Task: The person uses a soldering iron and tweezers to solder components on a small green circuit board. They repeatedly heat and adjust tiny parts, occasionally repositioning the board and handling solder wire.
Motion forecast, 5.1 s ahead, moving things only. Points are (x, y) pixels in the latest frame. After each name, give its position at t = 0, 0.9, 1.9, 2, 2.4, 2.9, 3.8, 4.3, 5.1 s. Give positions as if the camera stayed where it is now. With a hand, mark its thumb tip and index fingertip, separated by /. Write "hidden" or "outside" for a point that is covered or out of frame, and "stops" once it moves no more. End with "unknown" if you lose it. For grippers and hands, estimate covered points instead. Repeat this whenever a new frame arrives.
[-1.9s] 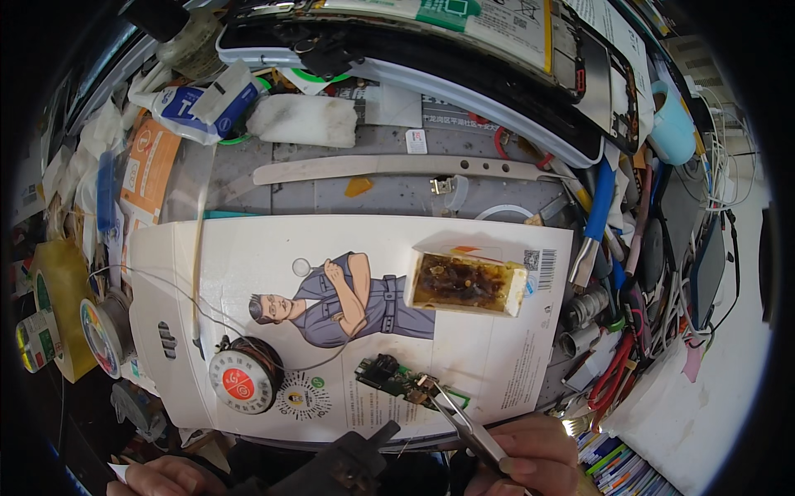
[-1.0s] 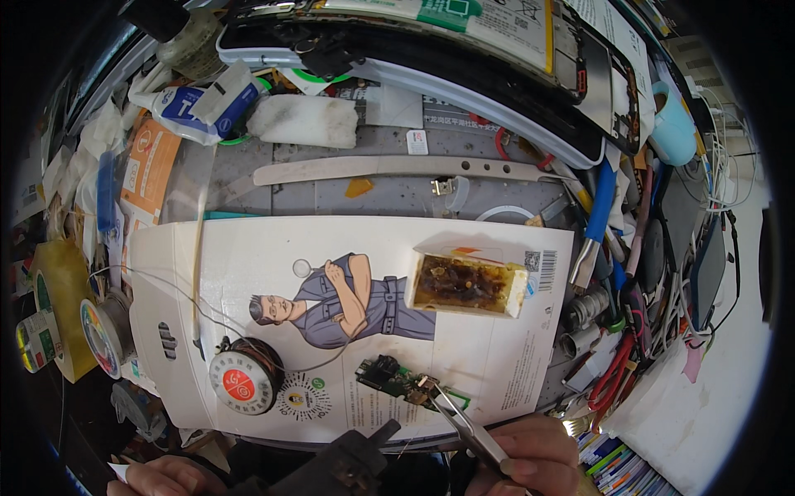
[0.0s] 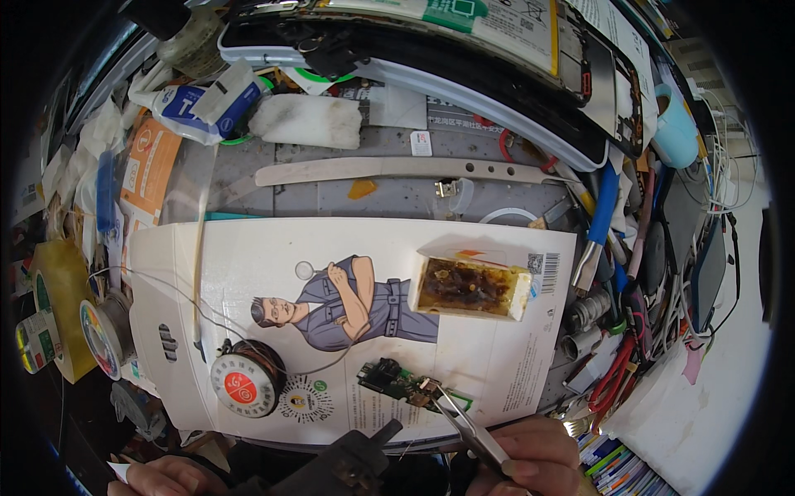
black hot air gun: (332, 472) (330, 473) (325, 478) (323, 478) (321, 484) (296, 491) (304, 484) (304, 483) (326, 471)

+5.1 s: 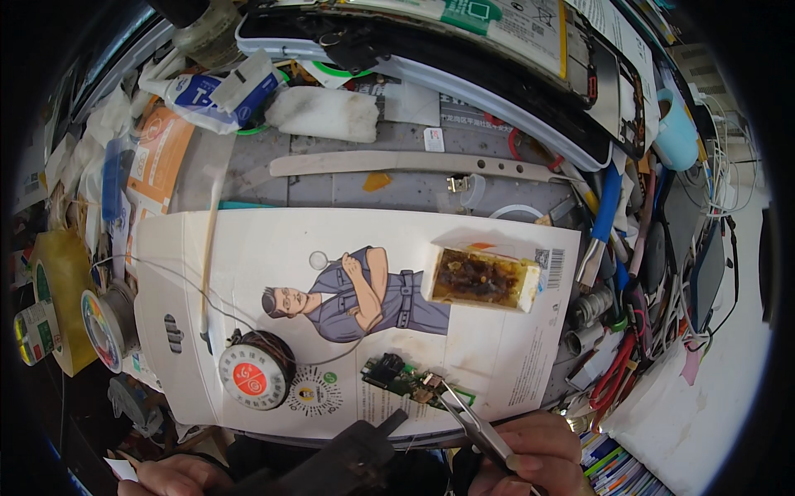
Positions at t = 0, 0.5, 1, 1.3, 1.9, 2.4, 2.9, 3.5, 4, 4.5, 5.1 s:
black hot air gun: (333, 467) (345, 459) (345, 456) (343, 456) (345, 456) (335, 472) outside outside (293, 494) (279, 495) (279, 492)
pointed metal tweezers: (486, 433) (481, 433) (481, 433) (479, 433) (479, 432) (490, 442) (499, 456) (487, 464) (481, 460) (453, 472) (479, 482)
right hand: (493, 476)/(503, 454) (491, 484)/(495, 455) (490, 484)/(497, 455) (487, 485)/(495, 456) (485, 481)/(497, 453) outside/(509, 460) outside/(528, 469) (513, 479)/(497, 469) (493, 487)/(496, 469) outside/(470, 491) outside

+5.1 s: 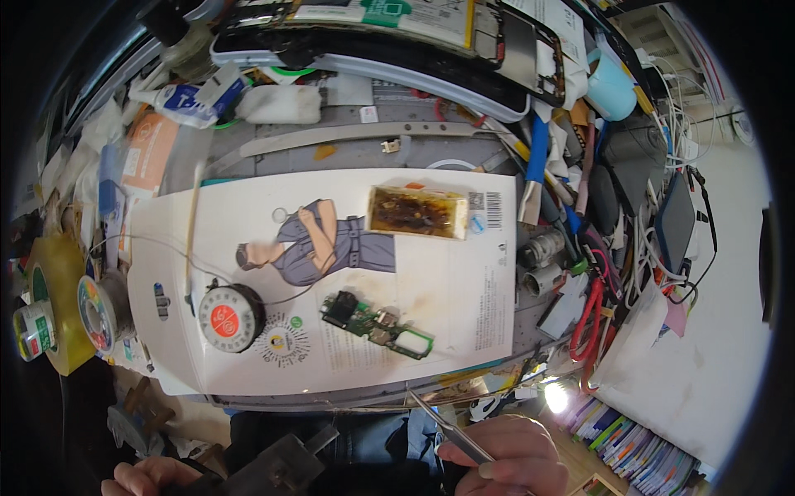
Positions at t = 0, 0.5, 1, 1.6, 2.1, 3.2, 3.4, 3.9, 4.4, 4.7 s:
black hot air gun: (267, 472) (288, 461) (251, 422) (256, 397) (261, 393) (262, 383) (246, 424) (253, 443) (241, 450) (237, 453)
pointed metal tweezers: (463, 441) (498, 407) (507, 341) (506, 348) (499, 351) (496, 349) (500, 352) (497, 353) (500, 356) (476, 420)
right hand: (480, 471)/(483, 458) (504, 432)/(480, 394) (571, 366)/(517, 336) (590, 366)/(540, 350) (574, 391)/(517, 360) (573, 385)/(516, 355) (573, 387)/(517, 358) (571, 392)/(519, 357) (570, 403)/(530, 364) (481, 472)/(462, 449)

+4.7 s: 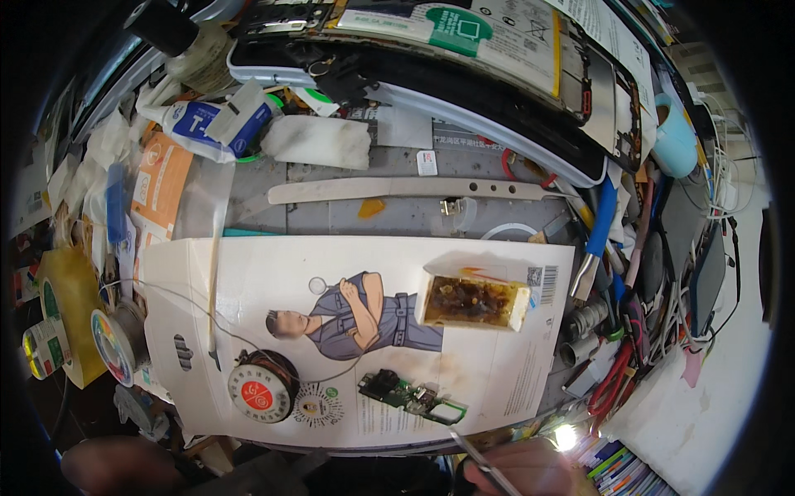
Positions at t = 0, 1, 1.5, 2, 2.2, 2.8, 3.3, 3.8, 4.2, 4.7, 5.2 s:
black hot air gun: (255, 477) (226, 487) (247, 491) (305, 481) (311, 472) (323, 470) (326, 470) (328, 469) (328, 469) (329, 468) (334, 467)
pointed metal tweezers: (491, 471) (474, 463) (489, 465) (472, 460) stops
right hand: outside outside/(435, 414) outside/(440, 451) outside/(445, 464) (454, 495)/(475, 486) outside/(468, 475) (481, 491)/(469, 471) (487, 486)/(470, 469) (496, 481)/(477, 466) (492, 481)/(465, 469) (488, 482)/(456, 466)

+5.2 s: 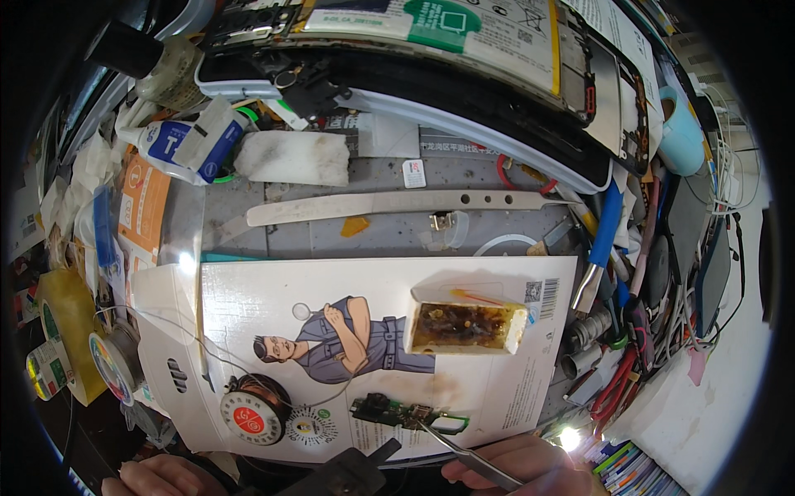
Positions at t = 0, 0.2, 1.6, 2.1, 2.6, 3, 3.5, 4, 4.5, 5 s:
black hot air gun: (333, 477) (332, 480) hidden hidden hidden outside hidden outside outside outside
pointed metal tweezers: (479, 465) (479, 465) (484, 463) (495, 469) (509, 468) outside outside outside outside outside
right hand: (490, 486)/(457, 471) (487, 483)/(460, 466) outside/(467, 489) outside/(504, 471) outside/(524, 478) outside outside outside outside outside

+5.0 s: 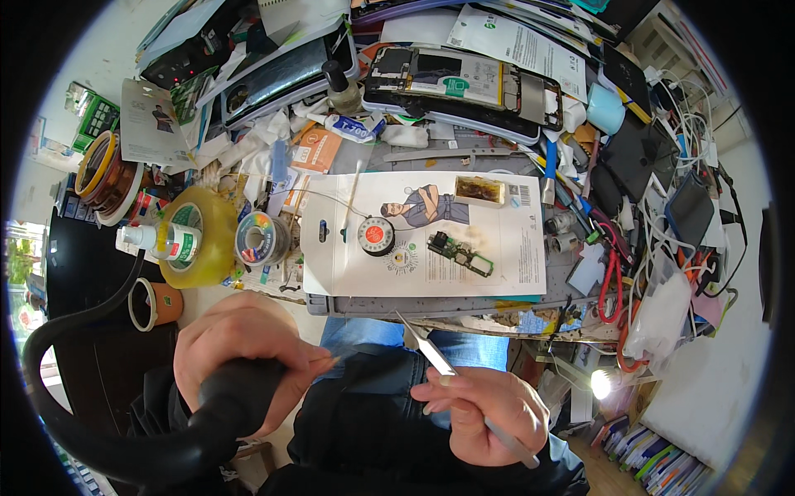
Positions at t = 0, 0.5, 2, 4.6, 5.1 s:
black hot air gun: (238, 393) (231, 393) (221, 396) hidden hidden
pointed metal tweezers: (452, 376) (488, 387) (409, 376) (491, 319) (490, 295)
left hand: (323, 359)/(301, 358) (322, 366)/(295, 359) (314, 396)/(277, 354) unknown
right hand: (434, 392)/(445, 371) (459, 407)/(478, 376) (412, 401)/(409, 384) (491, 339)/(502, 322) (482, 314)/(496, 295)

